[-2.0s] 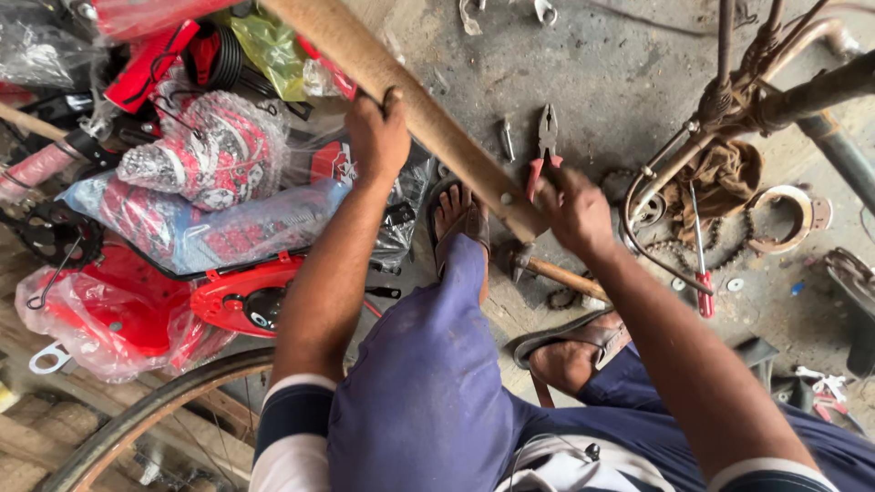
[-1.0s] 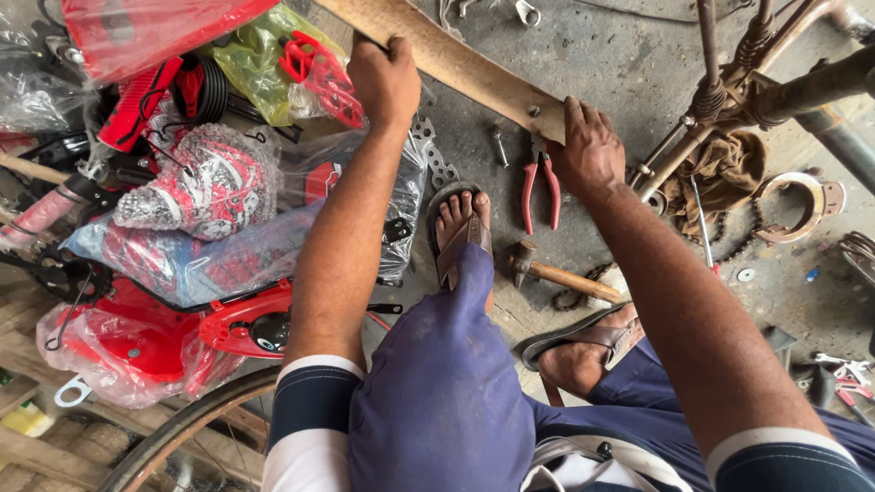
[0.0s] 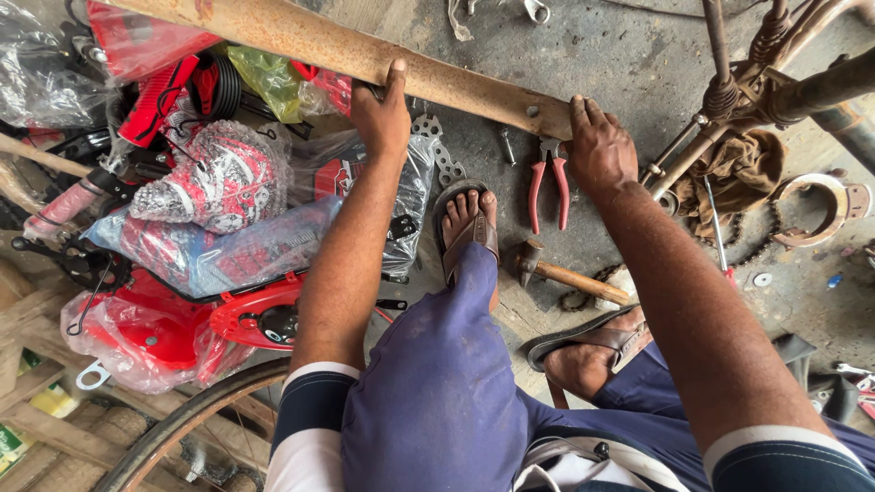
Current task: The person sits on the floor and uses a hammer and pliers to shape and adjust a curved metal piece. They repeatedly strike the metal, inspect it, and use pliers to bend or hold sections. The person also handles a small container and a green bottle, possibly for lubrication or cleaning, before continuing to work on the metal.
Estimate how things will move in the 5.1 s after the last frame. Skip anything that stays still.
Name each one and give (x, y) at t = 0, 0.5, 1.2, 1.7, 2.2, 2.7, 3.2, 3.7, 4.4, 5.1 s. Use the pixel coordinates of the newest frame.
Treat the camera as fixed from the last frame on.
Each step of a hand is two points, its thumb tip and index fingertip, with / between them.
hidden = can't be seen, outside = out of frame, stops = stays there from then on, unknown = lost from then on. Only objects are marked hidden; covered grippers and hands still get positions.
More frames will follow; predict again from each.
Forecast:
rusty curved metal mudguard: (362, 57) (337, 36) (333, 44) (314, 62) (425, 39) (465, 39) (473, 48) (476, 45) outside (475, 31)
red-handled pliers: (550, 168) (550, 168) (550, 168) (550, 168) (550, 168) (558, 176) (551, 217) (546, 238) stops
thin steel nail punch: hidden (490, 80) (480, 80) (373, 89) (374, 10) outside outside outside (441, 33) (500, 86)
left hand: (395, 65)/(385, 74) (492, 96)/(506, 87) (492, 73)/(500, 70) (400, 78)/(374, 82) (388, 17)/(372, 2) outside outside outside (469, 45)/(436, 13) (507, 91)/(516, 84)
right hand: (574, 146)/(581, 95) (572, 139)/(581, 88) (572, 141)/(581, 89) (573, 151)/(588, 96) (535, 182)/(561, 137) (549, 192)/(579, 156) (541, 198)/(583, 167) (533, 171)/(564, 148) (530, 176)/(564, 160) (526, 163)/(560, 141)

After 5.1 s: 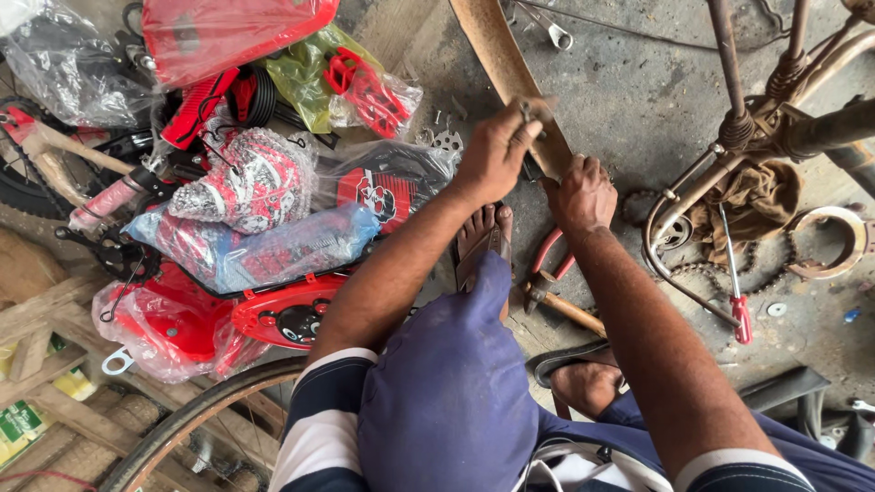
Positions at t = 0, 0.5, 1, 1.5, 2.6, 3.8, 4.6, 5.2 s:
rusty curved metal mudguard: (500, 57) (499, 58) (504, 66) outside (490, 36) (488, 42) (498, 64) (491, 60)
thin steel nail punch: (528, 112) (550, 128) (565, 153) (521, 175) (486, 85) (483, 85) (467, 84) (543, 126)
left hand: (535, 117)/(544, 111) (558, 134)/(567, 122) (564, 158)/(572, 143) (524, 151)/(527, 138) (511, 95)/(484, 97) (508, 94)/(485, 92) (487, 82)/(481, 86) (553, 130)/(563, 121)
right hand: (543, 185)/(578, 166) (540, 184)/(577, 164) (552, 195)/(579, 178) (585, 193)/(614, 183) (548, 189)/(578, 172) (544, 190)/(579, 171) stops

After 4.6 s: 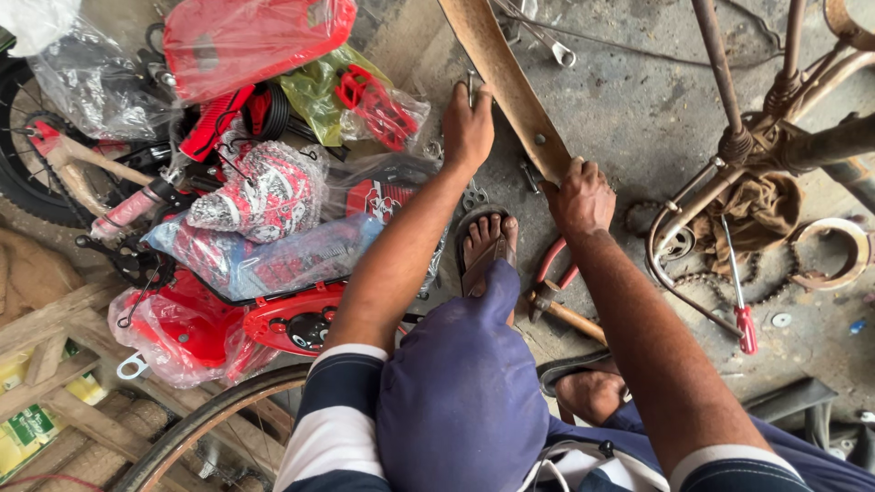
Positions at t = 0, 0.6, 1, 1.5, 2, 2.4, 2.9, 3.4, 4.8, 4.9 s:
rusty curved metal mudguard: (500, 68) (494, 65) (496, 66) (498, 68) (502, 71) (501, 86) stops
wooden-handled hammer: (565, 314) (565, 314) (565, 314) (565, 314) (565, 314) (565, 314) (561, 313) (601, 227) (571, 300) (564, 300)
thin steel nail punch: (470, 87) (542, 125) (550, 134) (550, 137) (543, 145) (550, 152) (550, 152) (556, 155) (483, 115) (481, 122)
left hand: (490, 86)/(484, 90) (551, 130)/(561, 121) (557, 141)/(564, 133) (557, 145)/(565, 134) (553, 150)/(561, 143) (554, 155)/(562, 148) (556, 155)/(558, 149) (556, 161)/(560, 150) (499, 125)/(504, 125) (495, 130)/(497, 134)
right hand: (543, 188)/(577, 167) (539, 188)/(576, 167) (539, 188)/(577, 166) (540, 188)/(576, 167) (538, 187)/(576, 165) (556, 265)/(579, 251) (567, 310)/(575, 292) (594, 228)/(608, 222) (557, 304)/(571, 289) (555, 305)/(567, 293)

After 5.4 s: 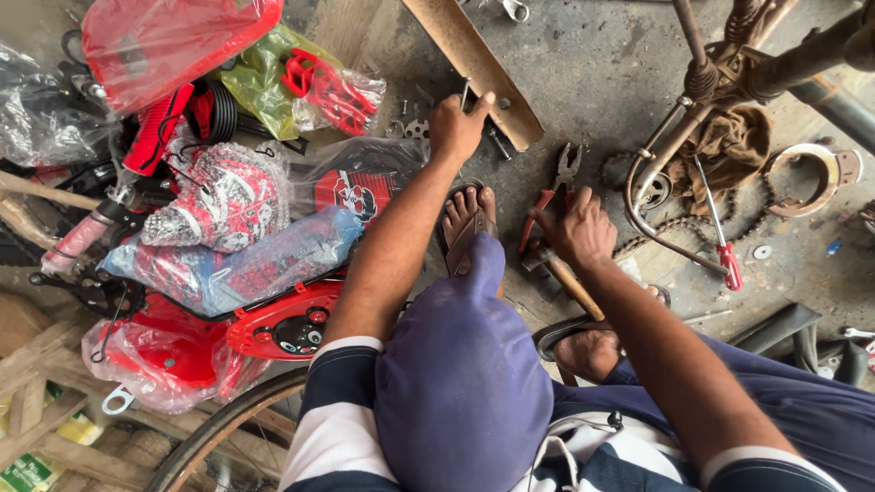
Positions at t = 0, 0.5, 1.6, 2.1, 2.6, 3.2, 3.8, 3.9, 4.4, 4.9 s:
rusty curved metal mudguard: (468, 55) (468, 52) (489, 58) (507, 61) (495, 61) (482, 40) (491, 48) (492, 49) (493, 49) (486, 52)
red-handled pliers: (556, 189) (553, 180) (531, 183) (525, 187) stops
thin steel nail punch: (465, 96) (484, 115) (476, 76) (500, 89) (508, 107) (525, 77) (569, 123) (568, 122) (564, 121) (564, 132)
left hand: (493, 94)/(466, 108) (492, 136)/(479, 116) (492, 84)/(481, 92) (516, 97)/(502, 102) (527, 116)/(500, 109) (529, 92)/(540, 91) (567, 126)/(576, 119) (566, 126)/(575, 119) (564, 126)/(574, 117) (562, 131)/(572, 124)
right hand: (537, 213)/(577, 202) (527, 207)/(575, 187) (524, 171)/(558, 160) (528, 159)/(579, 120) (547, 161)/(581, 129) stops

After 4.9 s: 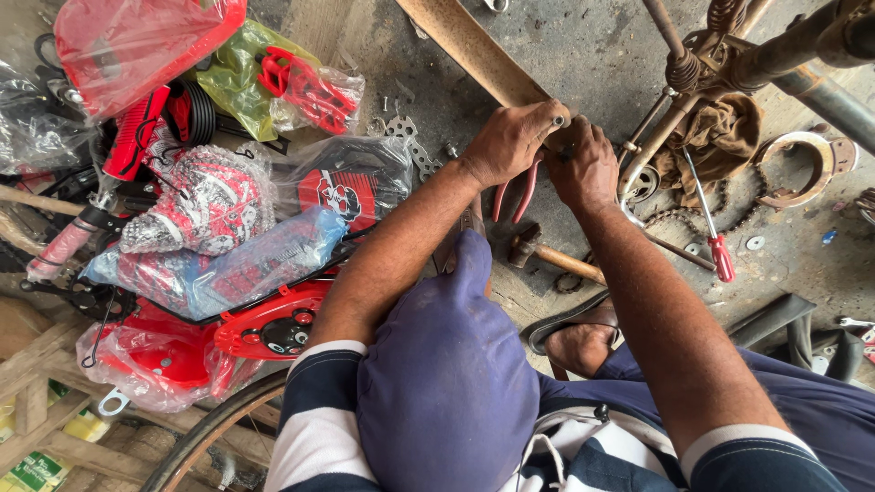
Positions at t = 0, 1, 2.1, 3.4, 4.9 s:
wooden-handled hammer: (554, 257) (648, 195) (630, 170) (608, 166) (589, 230)
thin steel nail punch: (556, 123) (564, 132) (554, 132) hidden (529, 106)
left hand: (555, 121)/(564, 114) (552, 140)/(562, 128) (542, 128)/(576, 101) (543, 134)/(574, 107) (547, 122)/(551, 121)
right hand: (548, 149)/(574, 119) (631, 219)/(655, 181) (604, 171)/(624, 135) (586, 179)/(613, 146) (571, 244)/(589, 209)

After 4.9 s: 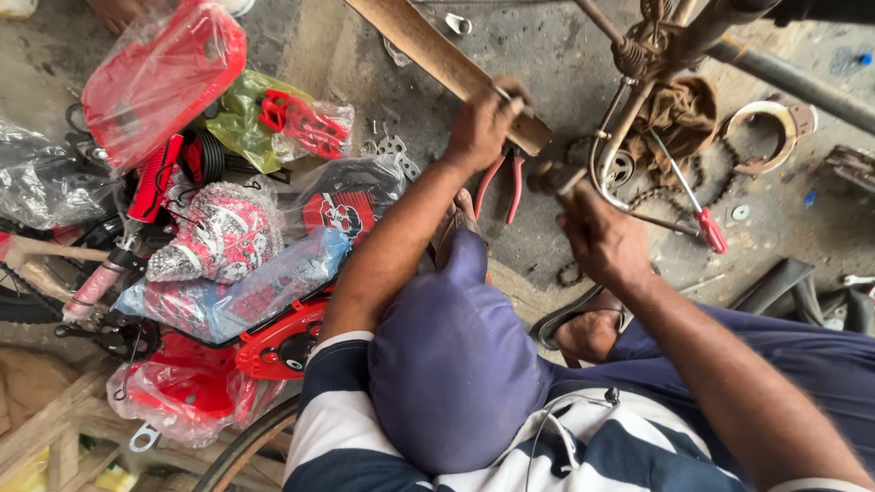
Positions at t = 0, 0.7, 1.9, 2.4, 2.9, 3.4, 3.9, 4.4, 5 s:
rusty curved metal mudguard: (431, 52) (431, 52) (431, 52) (431, 52) (431, 52) (431, 52) (426, 56) hidden outside
red-handled pliers: (503, 175) (503, 175) (503, 175) (503, 175) (503, 175) (503, 175) (498, 186) (669, 398) outside
wooden-handled hammer: (577, 202) (557, 231) (590, 147) (581, 148) (565, 206) (557, 226) (546, 239) stops
thin steel nail punch: (506, 96) (480, 116) hidden hidden hidden (433, 99) (403, 121) hidden hidden
left hand: (522, 107)/(527, 105) (488, 113)/(489, 107) (536, 125)/(545, 117) (529, 124)/(547, 108) (541, 137)/(549, 133) (453, 104)/(440, 89) (517, 141)/(536, 122) (667, 282)/(746, 219) (813, 459)/outside
right hand: (561, 217)/(573, 182) (557, 245)/(567, 234) (603, 166)/(577, 138) (592, 170)/(572, 135) (568, 229)/(569, 195) (559, 236)/(558, 218) (520, 203)/(533, 194) (591, 306)/(587, 268) (726, 472)/(717, 397)

